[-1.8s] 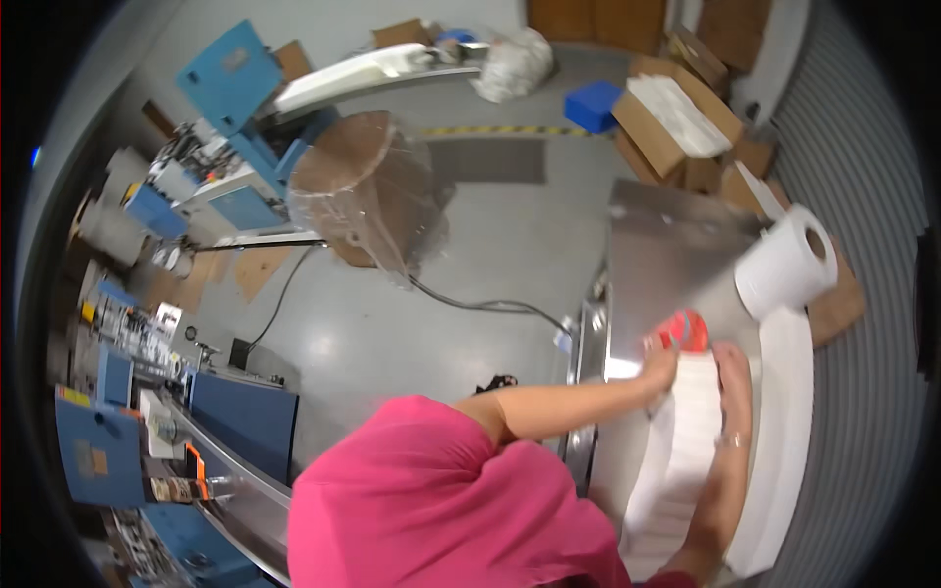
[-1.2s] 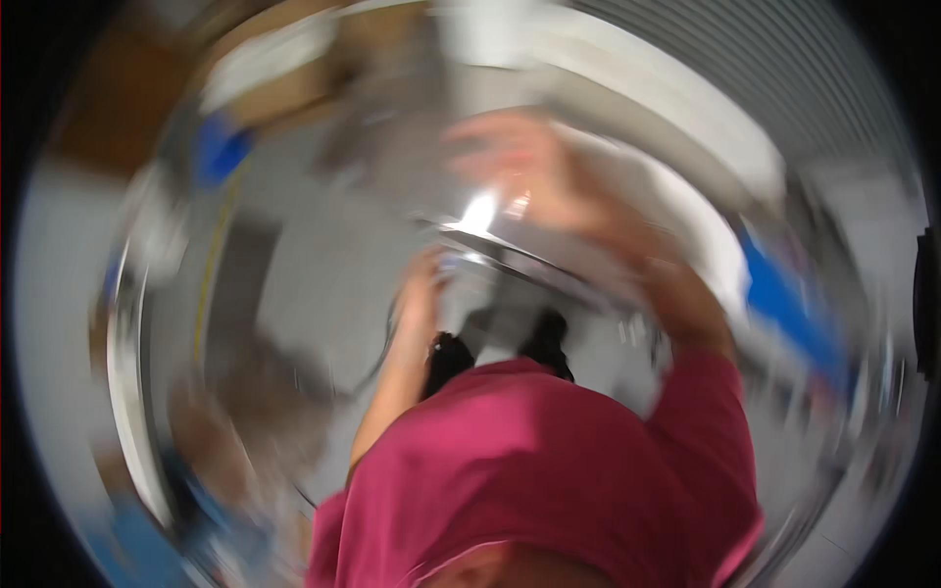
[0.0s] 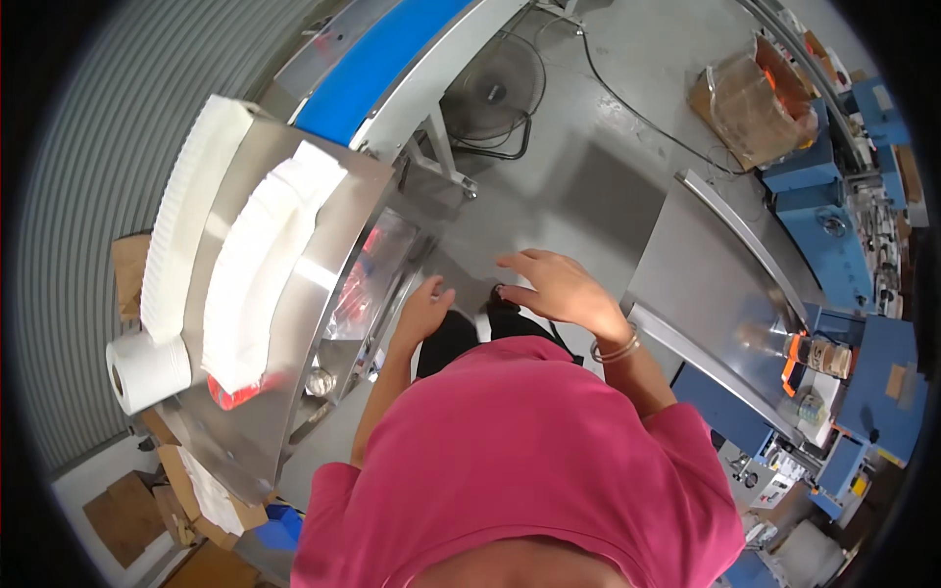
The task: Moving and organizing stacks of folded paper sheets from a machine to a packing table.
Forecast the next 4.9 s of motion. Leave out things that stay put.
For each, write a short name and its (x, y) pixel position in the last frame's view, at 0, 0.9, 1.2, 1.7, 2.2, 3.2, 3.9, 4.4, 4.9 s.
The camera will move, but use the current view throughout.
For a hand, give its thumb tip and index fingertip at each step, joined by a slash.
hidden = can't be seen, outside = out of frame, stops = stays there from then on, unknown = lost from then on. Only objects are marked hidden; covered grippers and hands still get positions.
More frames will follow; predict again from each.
left hand: (450, 295)/(438, 280) (450, 351)/(439, 348) (433, 415)/(419, 411) (408, 533)/(403, 526) (382, 515)/(383, 509) outside outside outside outside
right hand: (504, 297)/(499, 268) (403, 351)/(381, 340) (389, 469)/(377, 466) (402, 579)/(402, 577) (356, 569)/(356, 566) outside outside outside outside

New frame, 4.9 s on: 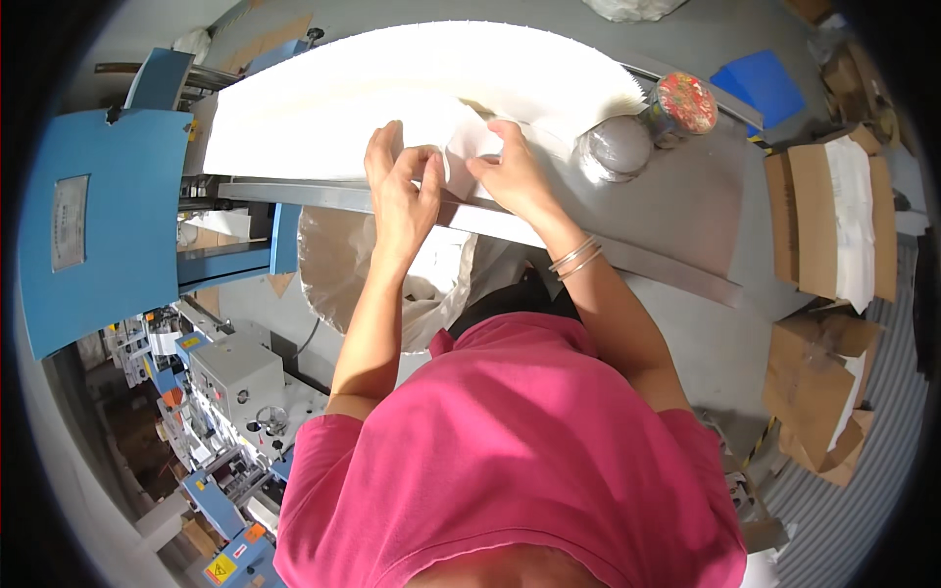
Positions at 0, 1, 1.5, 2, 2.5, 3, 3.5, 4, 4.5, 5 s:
long stack of folded white paper sheets: (470, 62) (470, 62) (470, 62) (470, 62) (470, 62) (470, 62) (437, 62) (447, 71) (415, 73) (423, 71)
can with red and gold patterned lid: (681, 107) (661, 105) (708, 180) (469, 164) (478, 153) stops
silver cylindrical weight: (615, 150) (615, 150) (615, 150) (615, 150) (615, 150) (632, 192) stops
left hand: (438, 166)/(430, 157) (422, 169)/(425, 138) (432, 170)/(438, 141) (430, 169)/(434, 138) (556, 180)/(550, 168) (629, 230)/(642, 180) (384, 63)/(354, 39) (354, 75)/(340, 52) (283, 86)/(285, 82) (291, 85)/(292, 80)
right hand: (474, 164)/(493, 131) (652, 127)/(645, 70) (688, 196)/(731, 132) (475, 191)/(470, 128) (626, 129)/(644, 133) (602, 64)/(588, 71) (581, 60)/(583, 69) (580, 76)/(585, 82) stops

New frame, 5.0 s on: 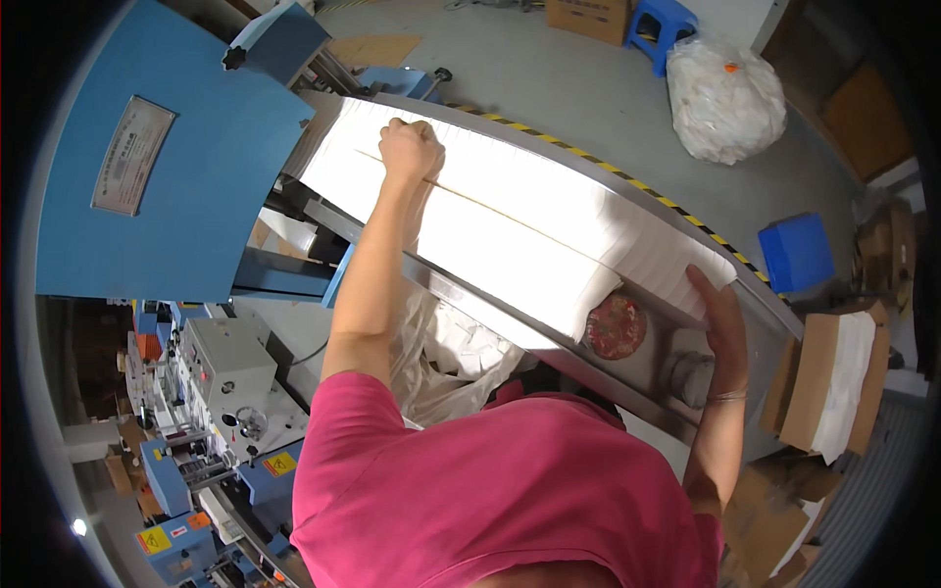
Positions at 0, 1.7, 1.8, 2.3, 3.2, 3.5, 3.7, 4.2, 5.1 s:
long stack of folded white paper sheets: (573, 203) (575, 203) (577, 204) (587, 217) (653, 242) (655, 250) (658, 255) (666, 252) (780, 502)
left hand: (424, 134)/(423, 128) (425, 130)/(417, 133) (426, 130)/(416, 133) (423, 134)/(412, 129) (510, 130)/(504, 140) (528, 146)/(515, 146) (555, 183)/(514, 165) (555, 185)/(536, 154) (794, 280)/(807, 245)
right hand: (696, 270)/(689, 265) (707, 285)/(699, 280) (707, 286)/(698, 282) (696, 271)/(691, 266) (748, 309)/(745, 302) (740, 304)/(739, 297) (734, 309)/(737, 295) (734, 316)/(744, 299) (743, 578)/(765, 573)

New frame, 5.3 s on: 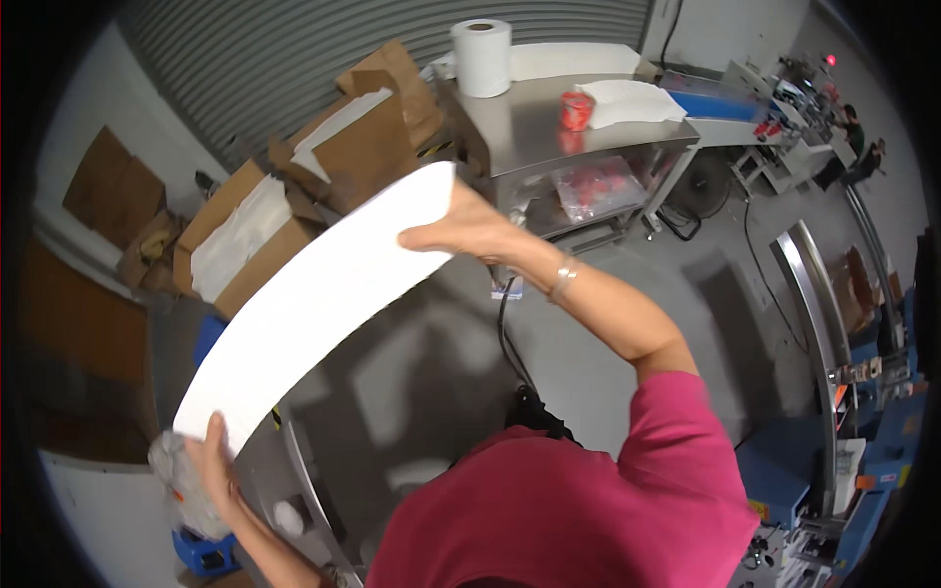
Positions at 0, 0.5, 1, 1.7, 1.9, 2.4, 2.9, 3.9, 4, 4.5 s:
long stack of folded white paper sheets: (312, 301) (574, 134) (607, 68) (577, 92) (579, 95) (567, 94) (566, 99) (562, 86) (568, 81) (583, 79)
left hand: (213, 415)/(197, 399) (468, 116)/(446, 104) (540, 46)/(525, 41) (542, 77)/(517, 80) (543, 77)/(526, 87) (526, 73)/(509, 93) (508, 82)/(474, 93) (476, 90)/(472, 101) (462, 77)/(438, 95) (471, 56)/(423, 56)
right hand: (406, 236)/(400, 198) (680, 142)/(683, 132) (685, 79)/(684, 75) (630, 72)/(625, 76) (627, 71)/(628, 88) (631, 70)/(633, 63) (620, 70)/(640, 82) (631, 67)/(634, 57) (632, 68)/(633, 57) (625, 68)/(624, 60)

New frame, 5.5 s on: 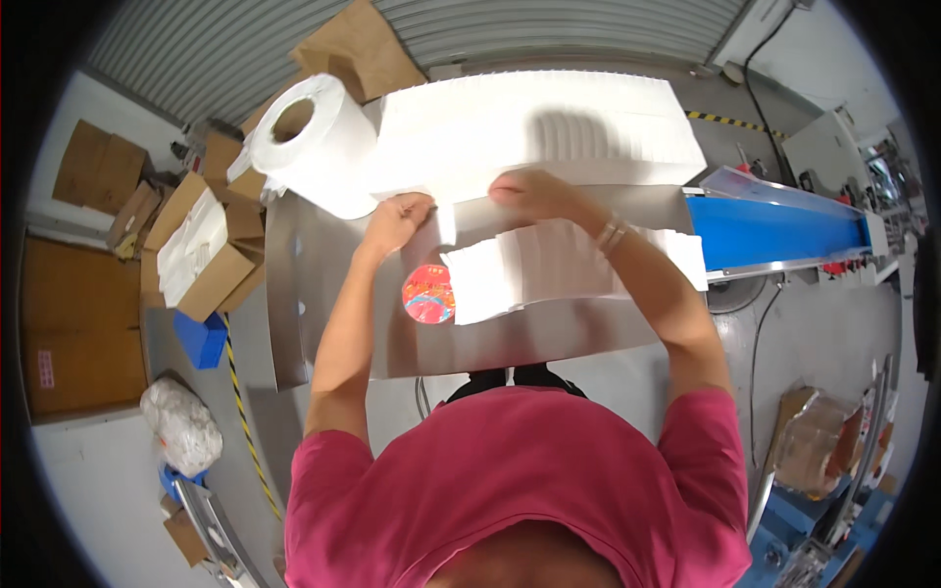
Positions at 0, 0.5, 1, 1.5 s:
left hand: (424, 209)/(428, 205) (439, 203)/(447, 193) (314, 282)/(322, 275) (442, 304)/(424, 267)
right hand: (496, 196)/(494, 193) (527, 190)/(538, 191) (667, 291)/(651, 288) (473, 324)/(467, 303)

